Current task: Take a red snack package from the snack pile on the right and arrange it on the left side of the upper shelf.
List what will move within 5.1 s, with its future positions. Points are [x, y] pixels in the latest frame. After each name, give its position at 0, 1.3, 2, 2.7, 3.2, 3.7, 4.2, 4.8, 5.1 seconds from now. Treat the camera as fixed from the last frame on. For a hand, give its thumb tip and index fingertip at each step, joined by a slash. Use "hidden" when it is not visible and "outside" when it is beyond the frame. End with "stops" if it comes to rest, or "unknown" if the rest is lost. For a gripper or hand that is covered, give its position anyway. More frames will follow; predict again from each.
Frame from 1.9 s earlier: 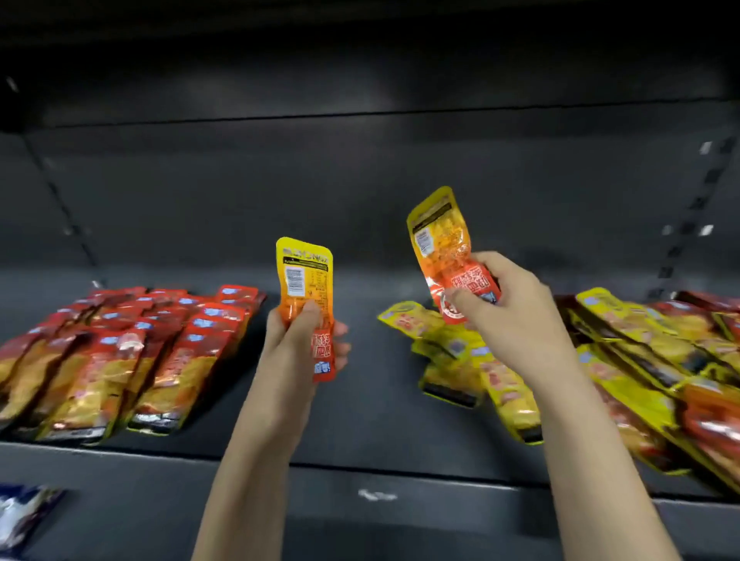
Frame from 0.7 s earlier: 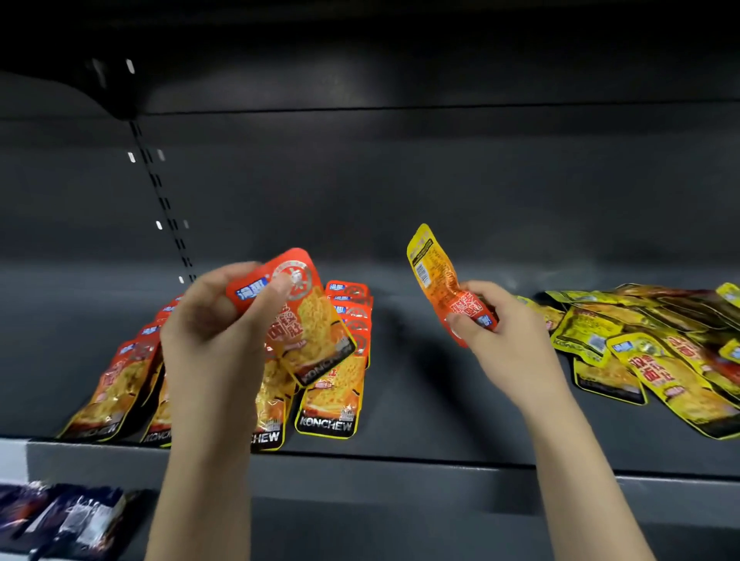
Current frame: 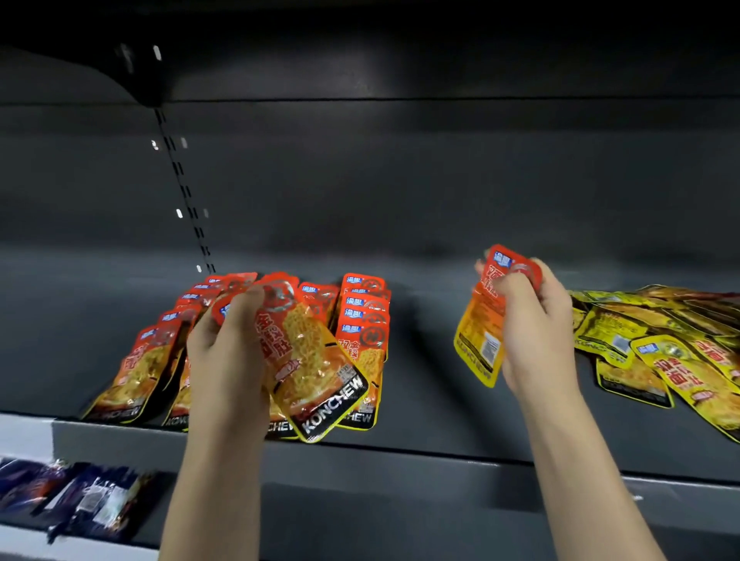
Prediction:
red KONCHEW snack packet: [298, 359] [271, 380] [293, 390] stops
red KONCHEW snack packet: [493, 315] [437, 331] [414, 313] [415, 313] [417, 310] stops
left hand: [259, 287]/[268, 280] [365, 337]/[340, 312] [313, 300]/[295, 279] [308, 300]/[294, 281] [473, 302]/[462, 287] [721, 302]/[694, 277] outside outside outside
right hand: [497, 276]/[494, 286] [435, 292]/[444, 277] [401, 291]/[419, 278] [410, 278]/[418, 282] [542, 271]/[539, 260] outside outside outside outside

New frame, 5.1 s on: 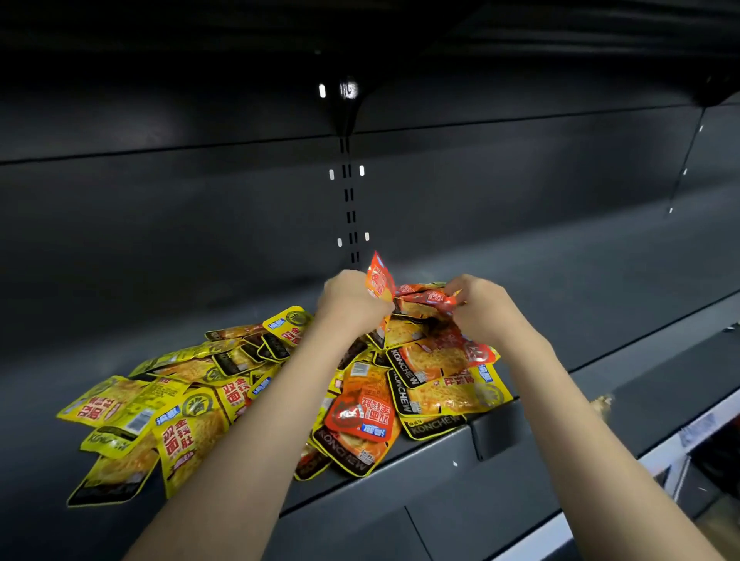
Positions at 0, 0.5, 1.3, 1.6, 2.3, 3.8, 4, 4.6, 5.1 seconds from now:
red KONCHEW snack packet: [380, 291] [264, 306] [131, 378] outside outside outside outside outside outside
red KONCHEW snack packet: [430, 301] [410, 305] [260, 341] [115, 407] outside outside outside hidden hidden
left hand: [388, 304]/[378, 304] [287, 294]/[286, 293] [162, 358]/[166, 347] outside/[31, 407] outside outside outside outside outside
right hand: [464, 307]/[445, 286] [404, 288]/[394, 285] [269, 290]/[254, 274] [131, 349]/[119, 331] outside outside outside outside outside/[42, 374]

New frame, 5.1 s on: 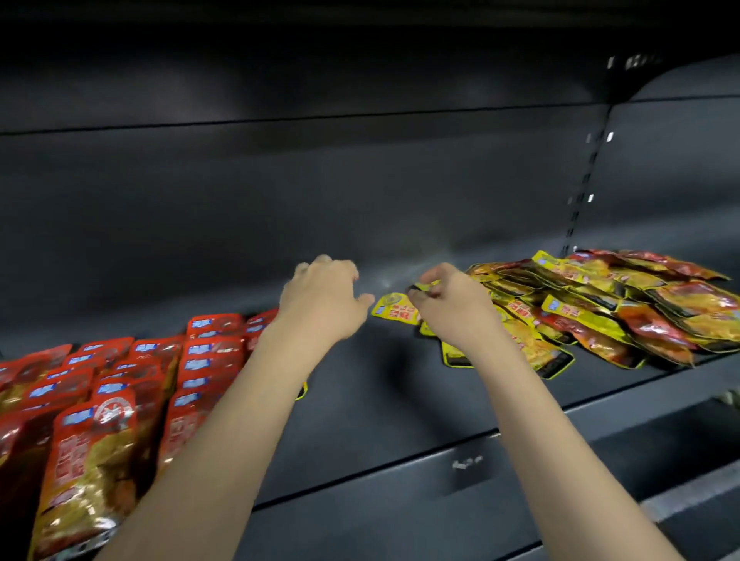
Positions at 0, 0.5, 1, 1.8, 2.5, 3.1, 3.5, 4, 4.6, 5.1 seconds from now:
red KONCHEW snack packet: hidden hidden [703, 248] [672, 239] [697, 213] [628, 259] [479, 286] [266, 357] [127, 392] [135, 397]
red KONCHEW snack packet: hidden hidden [725, 257] [683, 261] [656, 249] [590, 265] [478, 290] [367, 323] [291, 362] [286, 370]
left hand: [372, 289]/[355, 272] [550, 259]/[541, 256] [651, 248]/[628, 236] [662, 253]/[634, 223] [679, 234]/[638, 196] [622, 295]/[549, 252] [427, 314]/[441, 279] [240, 313]/[251, 344] [108, 354]/[103, 404] [129, 350]/[134, 390]
right hand: [412, 283]/[420, 273] [588, 279]/[583, 270] [702, 284]/[697, 274] [723, 274]/[703, 254] [677, 256]/[661, 234] [569, 266]/[585, 247] [457, 292]/[473, 269] [343, 310]/[363, 298] [274, 346]/[288, 352] [272, 350]/[299, 363]

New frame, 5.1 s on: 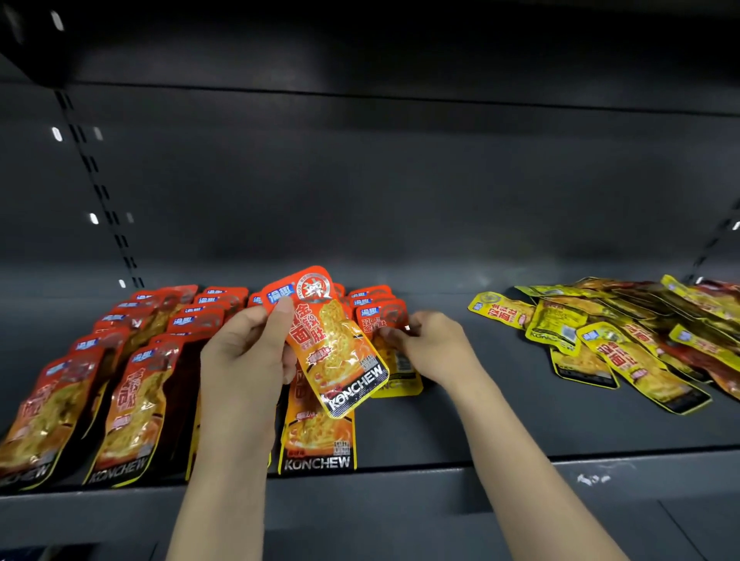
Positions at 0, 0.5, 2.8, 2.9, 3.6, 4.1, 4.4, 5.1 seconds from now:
red KONCHEW snack packet: [327, 341] [384, 362] hidden [392, 374] hidden hidden hidden hidden
red KONCHEW snack packet: [391, 347] [413, 379] hidden hidden hidden hidden hidden hidden
left hand: [288, 299]/[292, 336] [369, 301]/[368, 297] unknown
right hand: [382, 325]/[410, 343] [446, 316]/[449, 326] [471, 314]/[477, 336] [482, 307]/[487, 327] outside outside outside outside

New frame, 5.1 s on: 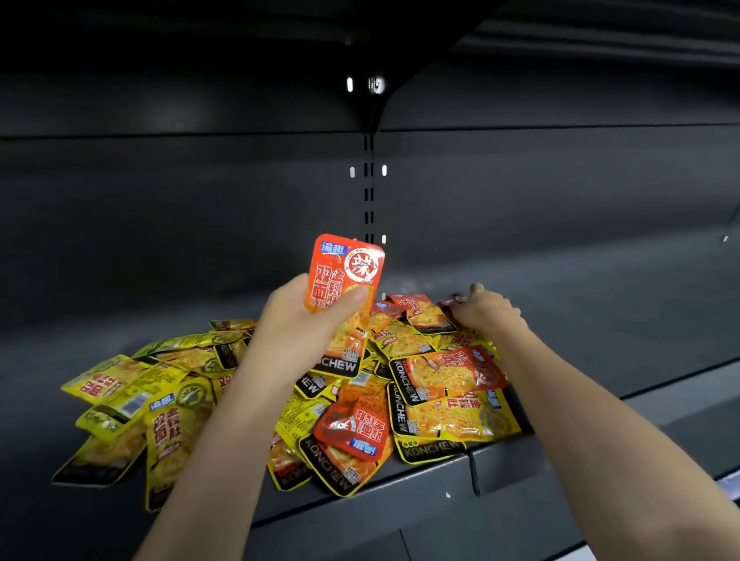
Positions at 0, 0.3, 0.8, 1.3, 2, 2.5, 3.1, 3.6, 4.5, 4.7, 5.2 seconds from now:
red KONCHEW snack packet: [342, 305] [339, 320] [206, 349] outside outside outside outside outside stops
red KONCHEW snack packet: [457, 305] [463, 298] [309, 329] outside outside outside hidden hidden hidden hidden hidden
red KONCHEW snack packet: [422, 312] [422, 312] [422, 312] [422, 312] [422, 312] [422, 312] [422, 312] [422, 312] [422, 312] [414, 308] [393, 294]
left hand: [366, 283]/[358, 286] [358, 296]/[352, 300] [220, 326]/[224, 329] outside outside outside outside outside [394, 308]/[373, 303] [406, 317]/[375, 303] [411, 307]/[377, 264]
right hand: [449, 301]/[474, 294] [449, 298]/[478, 280] [273, 283]/[322, 278] [2, 408]/[38, 370] outside outside outside outside [379, 375]/[388, 366] [419, 346]/[427, 331] [422, 306]/[427, 298]

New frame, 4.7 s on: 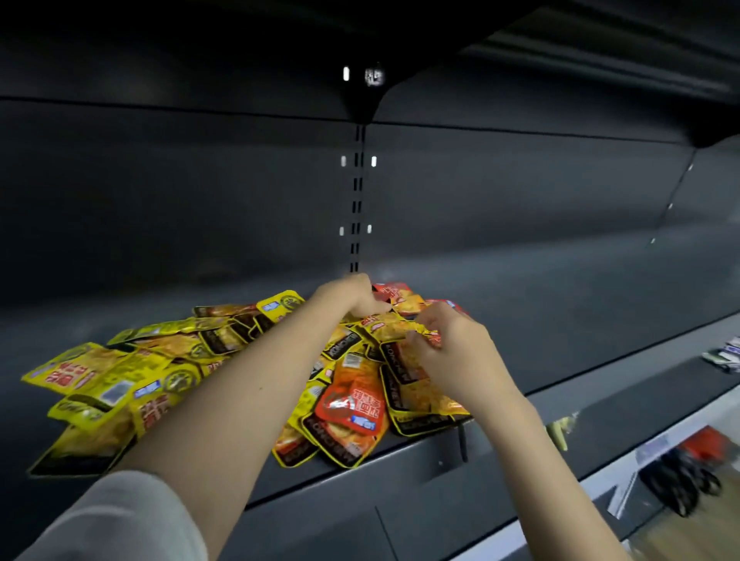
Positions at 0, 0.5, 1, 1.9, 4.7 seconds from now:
red KONCHEW snack packet: [395, 296] [378, 282] [347, 232] [166, 315] outside
red KONCHEW snack packet: hidden [397, 315] [387, 318] [234, 318] hidden
left hand: [391, 304]/[359, 290] [397, 294]/[362, 253] [356, 185]/[309, 169] [155, 258]/[157, 289] outside
right hand: [411, 329]/[417, 315] [409, 292]/[413, 286] [361, 295]/[390, 285] [220, 285]/[205, 283] [63, 307]/[69, 325]

